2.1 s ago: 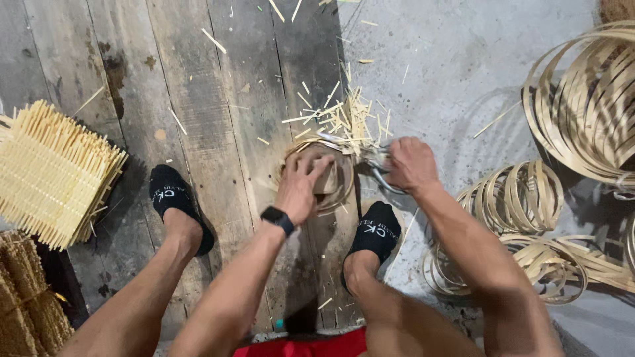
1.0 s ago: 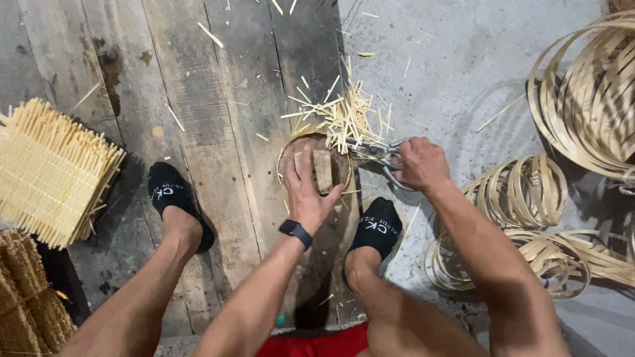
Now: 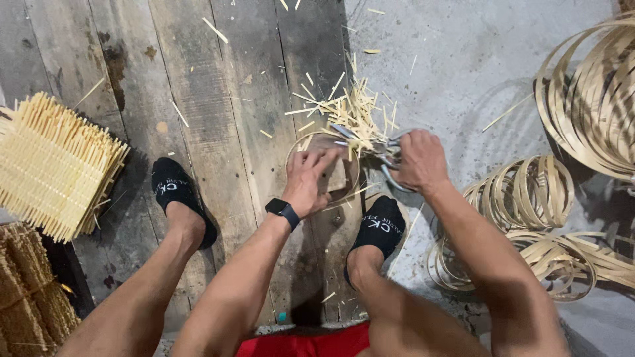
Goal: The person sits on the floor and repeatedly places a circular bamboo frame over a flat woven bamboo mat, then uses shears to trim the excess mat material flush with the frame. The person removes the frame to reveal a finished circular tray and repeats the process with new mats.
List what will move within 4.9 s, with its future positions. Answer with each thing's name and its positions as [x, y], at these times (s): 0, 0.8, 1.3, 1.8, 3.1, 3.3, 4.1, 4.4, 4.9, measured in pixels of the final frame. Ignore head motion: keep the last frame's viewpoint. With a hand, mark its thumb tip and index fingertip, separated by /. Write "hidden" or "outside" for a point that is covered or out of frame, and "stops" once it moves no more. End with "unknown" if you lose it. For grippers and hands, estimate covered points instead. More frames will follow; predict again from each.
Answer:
metal shears: [375, 150] [377, 151] [431, 127] stops
round wooden mold with block handle: [323, 169] [321, 173] [334, 182] [337, 181] [334, 176] [351, 175] [382, 183] [393, 192] [352, 185]
round woven bamboo tray: [323, 169] [321, 173] [335, 174] [339, 178] [324, 164] [338, 163] [299, 169] [217, 11] outside
left hand: [325, 197]/[337, 149] [306, 198]/[344, 170] [328, 142]/[324, 141] [314, 137]/[309, 132] [305, 194]/[304, 181] [328, 178]/[323, 160] [268, 162]/[270, 155] [193, 43]/[199, 42] [341, 156]/[341, 150]
right hand: [389, 160]/[407, 151] [397, 153]/[405, 146] [389, 161]/[395, 142] [359, 166]/[361, 166] [359, 183]/[368, 168] [343, 186]/[358, 170] [400, 189]/[393, 171] [410, 196]/[403, 187] [373, 190]/[361, 170]

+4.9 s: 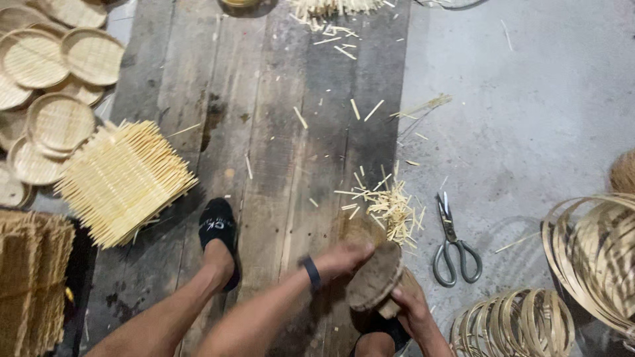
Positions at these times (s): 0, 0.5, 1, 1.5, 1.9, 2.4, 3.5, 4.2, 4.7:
round wooden mold with block handle: [377, 278] [336, 240] [335, 240] hidden hidden hidden hidden hidden hidden
woven bamboo mat: [125, 181] [125, 181] [106, 167] [334, 245] [332, 245] [317, 246] [330, 254] stops
bamboo hoop: hidden hidden hidden hidden hidden hidden [399, 325] outside outside
left hand: [370, 248]/[369, 242] [227, 194]/[224, 178] [103, 186]/[104, 185] [331, 300]/[341, 285] [299, 238]/[296, 231] [289, 243]/[272, 221] [380, 254]/[393, 246] [342, 272]/[339, 293] [326, 246]/[332, 296]
right hand: [397, 288]/[386, 265] [365, 251]/[362, 249] [372, 271]/[362, 273] [363, 250]/[364, 241] [362, 250]/[365, 239] [522, 302]/[530, 300] outside [358, 314]/[367, 300] [339, 311]/[342, 303]

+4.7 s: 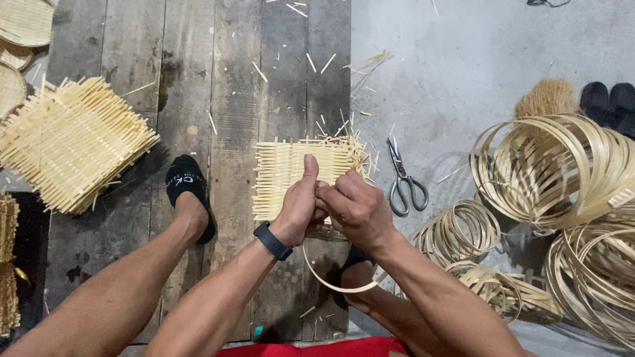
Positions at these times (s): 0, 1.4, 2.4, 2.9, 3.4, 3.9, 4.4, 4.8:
bamboo hoop: [344, 250] [304, 186] [303, 188] [304, 188] [301, 186] [303, 188] [300, 180] [300, 180]
left hand: [303, 156]/[312, 199] [274, 176]/[271, 172] [273, 183]/[268, 177] [287, 162]/[285, 153] [303, 157]/[305, 158] [307, 151]/[302, 159] [364, 236]/[374, 234] [356, 217]/[366, 209]
right hand: [320, 202]/[323, 193] [333, 181]/[338, 176] [329, 179]/[333, 176] [293, 220]/[307, 170] [295, 194]/[306, 164] [302, 149]/[307, 158] [432, 191]/[442, 194] [391, 193]/[413, 176]

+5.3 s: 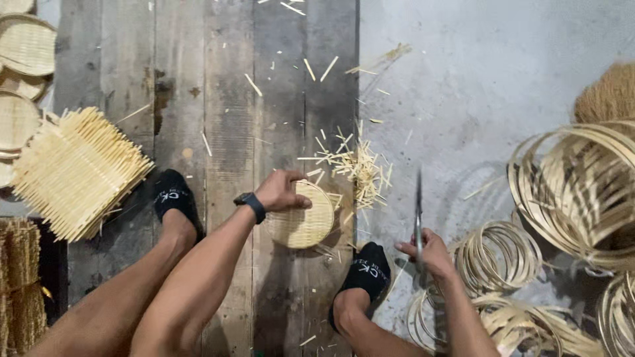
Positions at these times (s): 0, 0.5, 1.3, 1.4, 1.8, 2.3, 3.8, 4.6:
metal shears: [419, 226] [391, 236] [357, 237] [364, 236] [376, 216] [381, 215] [375, 212] [383, 218]
round wooden mold with block handle: hidden [319, 201] [316, 201] [316, 203] [329, 210] [332, 212] [328, 216] [326, 218]
woven bamboo mat: [303, 213] [321, 204] [318, 202] [317, 203] [331, 210] [333, 210] [328, 214] [326, 216]
bamboo hoop: [303, 214] [320, 204] [317, 203] [316, 205] [330, 211] [332, 211] [328, 215] [326, 217]
left hand: [312, 203]/[306, 175] [319, 238]/[312, 220] [329, 227]/[329, 188] [330, 229]/[329, 190] [344, 230]/[324, 191] [329, 234]/[334, 190] [337, 248]/[349, 234] [327, 237]/[326, 194]
right hand: [395, 242]/[408, 240] [381, 251]/[401, 258] [346, 246]/[353, 260] [354, 245]/[357, 256] [385, 234]/[403, 222] [390, 225]/[401, 219] [382, 228]/[402, 213] [391, 221]/[401, 217]

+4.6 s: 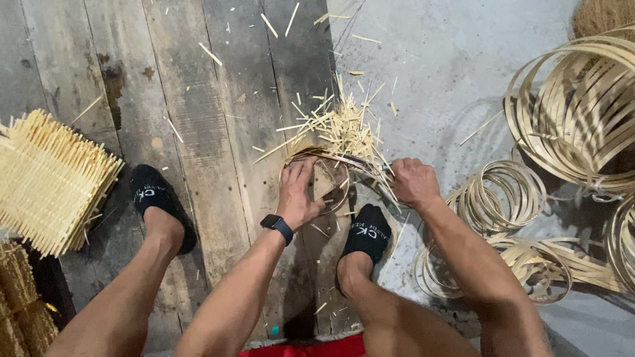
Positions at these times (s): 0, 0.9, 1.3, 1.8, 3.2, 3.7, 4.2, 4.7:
metal shears: [377, 173] [377, 172] [372, 171] [382, 177] [383, 172] [388, 167] [409, 150] [409, 150]
round wooden mold with block handle: [317, 182] [319, 183] [321, 183] [322, 184] [317, 183] [317, 185] [327, 200] [325, 192]
woven bamboo mat: [317, 180] [319, 183] [321, 183] [322, 184] [317, 183] [317, 185] [328, 195] [325, 189]
bamboo hoop: [317, 181] [319, 183] [321, 183] [322, 184] [317, 183] [317, 185] [328, 195] [325, 189]
left hand: [322, 201]/[313, 157] [338, 203]/[328, 161] [338, 210]/[335, 166] [335, 214]/[331, 166] [328, 212]/[318, 160] [324, 203]/[307, 153] [324, 165]/[321, 158] [302, 157]/[296, 150]
right hand: [387, 174]/[396, 168] [387, 172]/[394, 165] [386, 171]/[392, 165] [372, 172]/[384, 182] [395, 182]/[406, 176] [388, 180]/[407, 178] [348, 182]/[354, 172] [343, 182]/[347, 178]

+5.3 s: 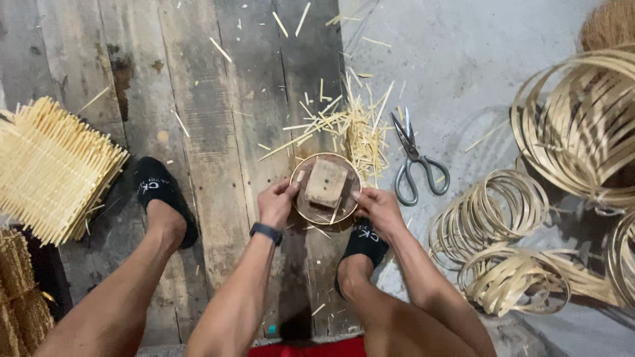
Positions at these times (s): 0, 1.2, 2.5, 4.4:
round wooden mold with block handle: [325, 186] [320, 181] [288, 189] [275, 183]
woven bamboo mat: [325, 188] [317, 165] hidden hidden
bamboo hoop: [325, 188] [318, 167] hidden hidden
woven bamboo mat: [53, 170] [53, 170] [53, 170] [208, 100]
left hand: [296, 188]/[291, 183] [302, 163]/[306, 153] [157, 162]/[143, 151] [207, 196]/[213, 174]
right hand: [350, 191]/[346, 191] [319, 193]/[342, 168] [329, 181]/[323, 186] [364, 168]/[343, 172]

